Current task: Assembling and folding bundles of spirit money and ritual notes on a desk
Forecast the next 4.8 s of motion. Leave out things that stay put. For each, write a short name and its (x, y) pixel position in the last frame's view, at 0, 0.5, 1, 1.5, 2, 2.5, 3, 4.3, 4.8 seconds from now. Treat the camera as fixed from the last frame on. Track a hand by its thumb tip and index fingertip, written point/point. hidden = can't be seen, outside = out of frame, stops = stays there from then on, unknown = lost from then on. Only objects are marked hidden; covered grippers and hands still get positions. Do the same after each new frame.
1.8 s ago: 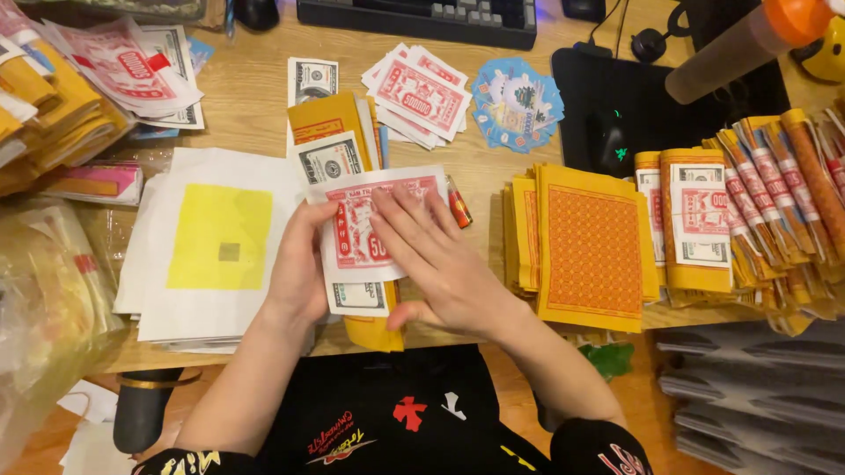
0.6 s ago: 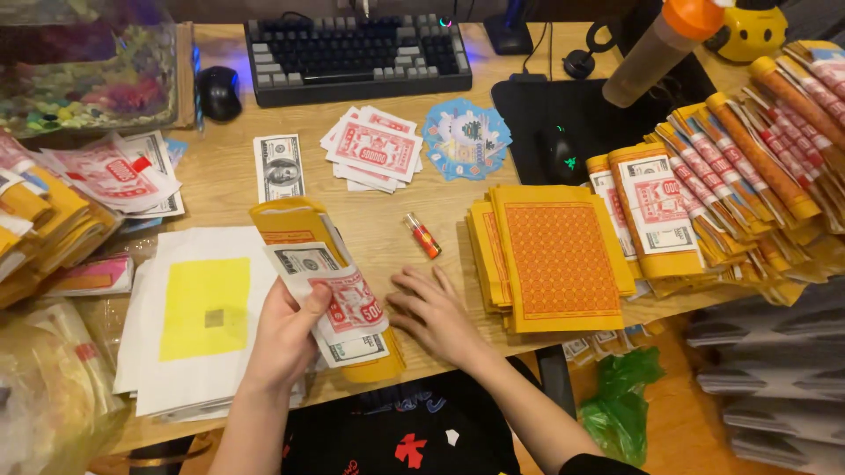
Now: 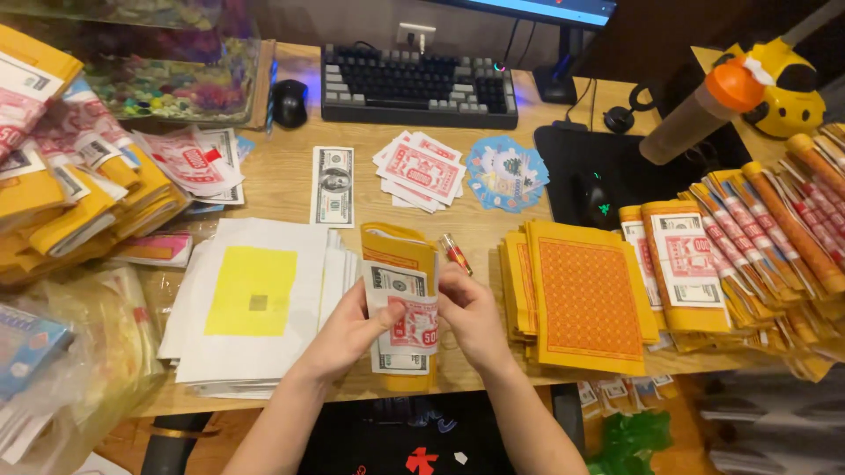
yellow paper bundle with dollar and red notes: (401, 307) (411, 322) (409, 282) (408, 244) (401, 248) (424, 244) (417, 236) outside outside
left hand: (403, 302)/(404, 280) (408, 312)/(411, 290) (414, 292)/(396, 263) (430, 272)/(416, 272) (358, 313)/(386, 270) (420, 237)/(425, 224) (403, 233)/(410, 220) outside outside
right hand: (421, 291)/(419, 281) (467, 299)/(448, 288) (423, 290)/(433, 260) (432, 270)/(430, 256) (418, 250)/(411, 250) (428, 251)/(443, 230) (441, 235)/(440, 231) (466, 311)/(457, 318) (471, 322)/(458, 321)

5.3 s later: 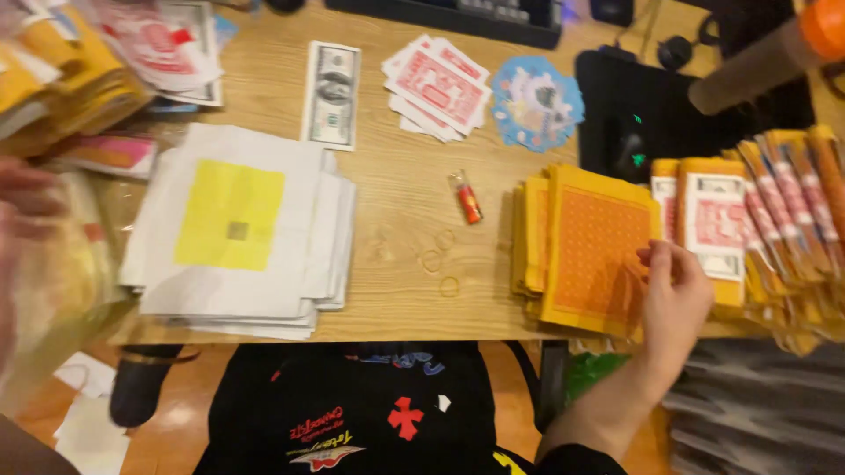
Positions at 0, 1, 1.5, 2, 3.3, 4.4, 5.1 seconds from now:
orange patterned joss paper sheet with yellow border: (598, 251) (604, 256) (627, 260) (477, 237) (546, 298) (493, 237) (585, 227)
white joss paper sheet with yellow square: (231, 219) (246, 221) (387, 259) hidden (513, 342) hidden hidden
left hand: (93, 225)/(105, 189) (215, 234)/(188, 179) (365, 253)/(380, 222) (438, 248)/(441, 198) (378, 270)/(449, 261) (471, 245)/(462, 197) (361, 118)/(306, 75)
right hand: (661, 249)/(648, 247) (626, 259)/(642, 274) (658, 260)/(682, 249) (518, 242)/(543, 215) (626, 300)/(591, 269) (495, 220)/(488, 204) (600, 213)/(587, 192)

